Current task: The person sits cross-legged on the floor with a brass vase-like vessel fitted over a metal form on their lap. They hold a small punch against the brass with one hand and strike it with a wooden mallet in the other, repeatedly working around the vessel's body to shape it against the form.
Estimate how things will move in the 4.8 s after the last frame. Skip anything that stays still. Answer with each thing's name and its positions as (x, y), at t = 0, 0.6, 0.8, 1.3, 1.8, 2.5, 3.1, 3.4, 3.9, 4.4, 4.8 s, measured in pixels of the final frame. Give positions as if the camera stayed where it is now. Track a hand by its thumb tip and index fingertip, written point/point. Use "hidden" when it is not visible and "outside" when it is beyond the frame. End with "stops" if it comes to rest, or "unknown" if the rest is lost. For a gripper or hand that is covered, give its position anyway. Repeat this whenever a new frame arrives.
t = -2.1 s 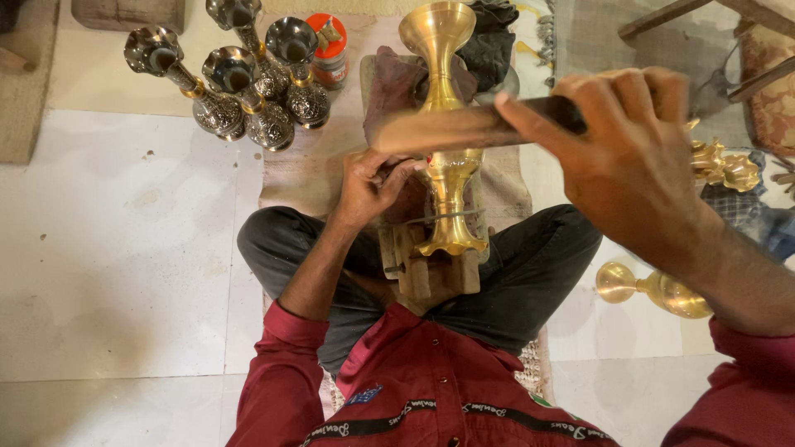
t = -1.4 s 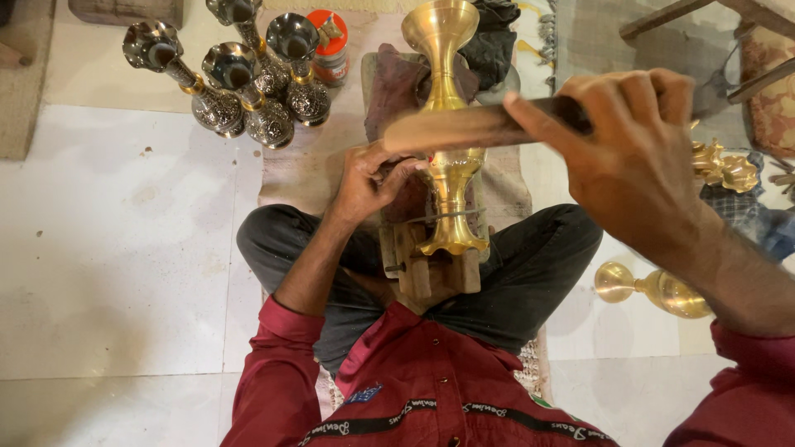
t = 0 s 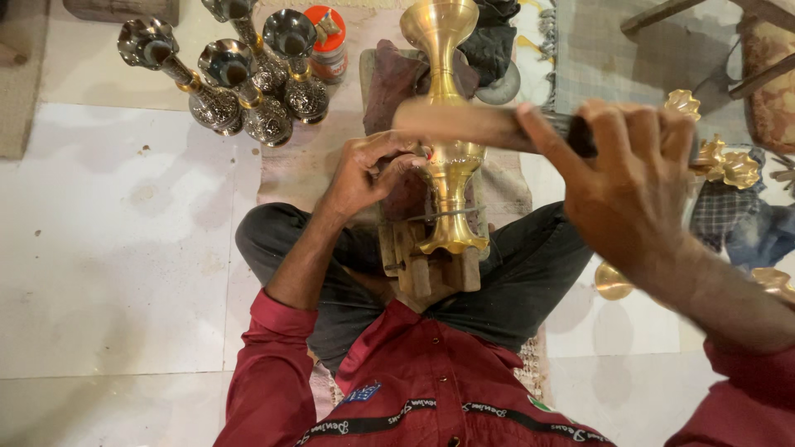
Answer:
wooden mallet stick: (522, 129) (505, 181) (496, 180) (491, 191) (539, 193) (550, 176) (526, 164) (525, 158) (521, 147) (545, 138) (524, 143)
small metal punch: (407, 151) (401, 158) (422, 163) (465, 176) (471, 176) (467, 170) (458, 166) (459, 167) (453, 163) (441, 163) (439, 165)
left hand: (416, 155)/(424, 139) (419, 167)/(420, 130) (436, 176)/(445, 148) (452, 189)/(483, 159) (451, 193)/(486, 165) (460, 189)/(487, 157) (450, 182)/(468, 152) (453, 182)/(471, 154) (448, 182)/(471, 147) (449, 180)/(459, 148) (437, 177)/(453, 150)
right hand: (569, 137)/(530, 115) (512, 220)/(524, 177) (503, 221)/(516, 180) (496, 227)/(506, 186) (522, 218)/(555, 183) (538, 205)/(560, 177) (537, 204)/(548, 158) (552, 195)/(549, 155) (556, 181)/(555, 139) (559, 176)/(579, 132) (555, 181)/(541, 139)

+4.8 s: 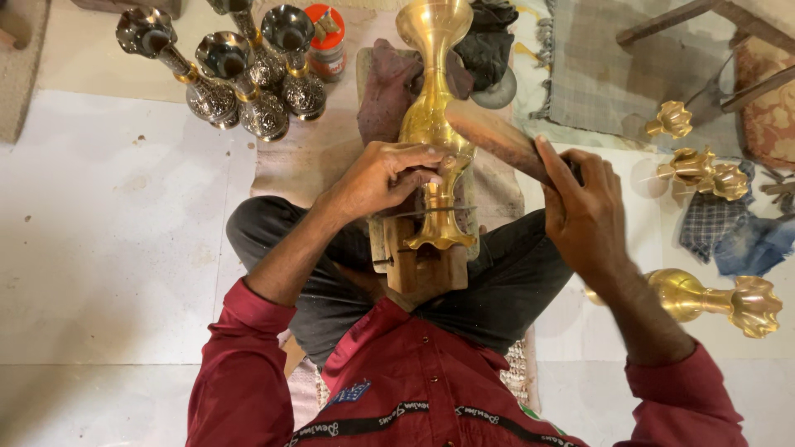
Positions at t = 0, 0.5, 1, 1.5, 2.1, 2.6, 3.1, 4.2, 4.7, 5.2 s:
wooden mallet stick: (518, 148) (507, 149) (509, 121) (511, 149) (512, 150) (543, 107) (532, 144) (560, 148) (591, 136) (508, 157)
left hand: (432, 179)/(447, 152) (429, 182)/(439, 165) (419, 178)/(430, 150) (439, 176)/(443, 137) (440, 180)/(447, 142) (435, 180)/(446, 148) (426, 181)/(446, 143) (442, 182)/(453, 140) (436, 181)/(453, 142) (426, 181)/(432, 144)
right hand: (547, 186)/(534, 144) (544, 167)/(528, 136) (541, 156)/(527, 114) (546, 185)/(537, 139) (535, 175)/(523, 136) (537, 165)/(556, 108) (555, 179)/(560, 131) (558, 180)/(568, 133) (555, 186)/(573, 155) (542, 186)/(535, 142)

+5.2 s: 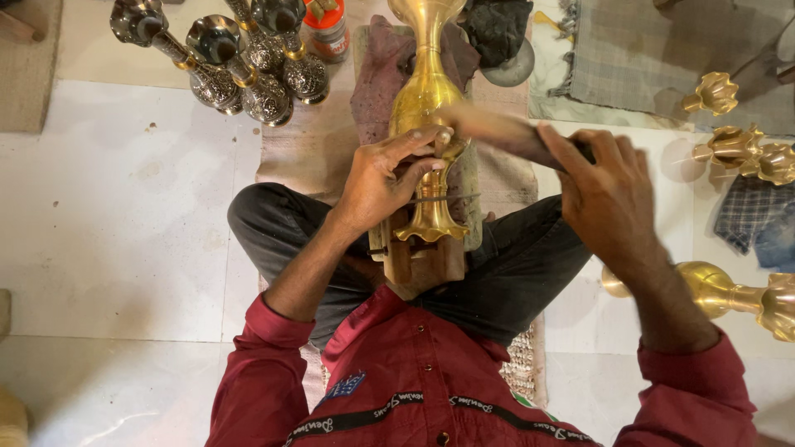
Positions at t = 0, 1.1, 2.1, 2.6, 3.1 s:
wooden mallet stick: (522, 139) (541, 122) (533, 129) (532, 136) (533, 125)
small metal punch: (435, 147) (435, 148) (434, 148) (435, 150) (415, 150)
left hand: (434, 165)/(439, 127) (439, 161)/(447, 127) (442, 165)/(456, 124) (438, 167)/(454, 131) (426, 162)/(421, 129)
right hand: (559, 170)/(551, 122) (579, 144)/(579, 98) (573, 153)/(578, 104) (575, 162)/(571, 119) (565, 143)/(542, 113)

